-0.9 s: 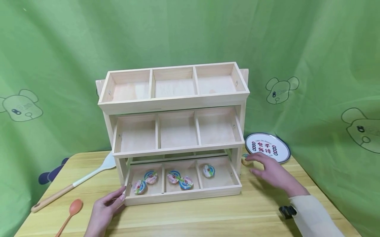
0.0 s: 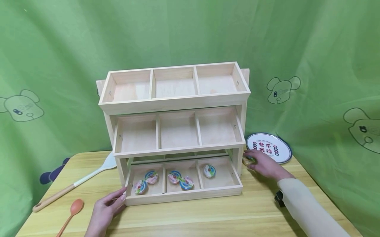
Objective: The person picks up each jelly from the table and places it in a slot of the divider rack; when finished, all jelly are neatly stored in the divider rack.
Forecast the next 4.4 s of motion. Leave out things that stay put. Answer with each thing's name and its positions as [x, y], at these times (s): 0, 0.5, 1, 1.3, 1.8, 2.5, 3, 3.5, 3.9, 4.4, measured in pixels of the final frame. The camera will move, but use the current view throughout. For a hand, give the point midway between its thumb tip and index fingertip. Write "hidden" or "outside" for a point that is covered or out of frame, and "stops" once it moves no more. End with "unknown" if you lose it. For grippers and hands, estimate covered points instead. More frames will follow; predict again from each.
colorful jelly cup: [249, 160] [250, 163] [254, 167] [256, 170] [258, 175] [252, 176] [240, 177] [228, 177] [224, 176] [222, 177]
right hand: [254, 159] [255, 162] [259, 166] [261, 169] [262, 173] [256, 176] [244, 176] [232, 177] [229, 176] [228, 177]

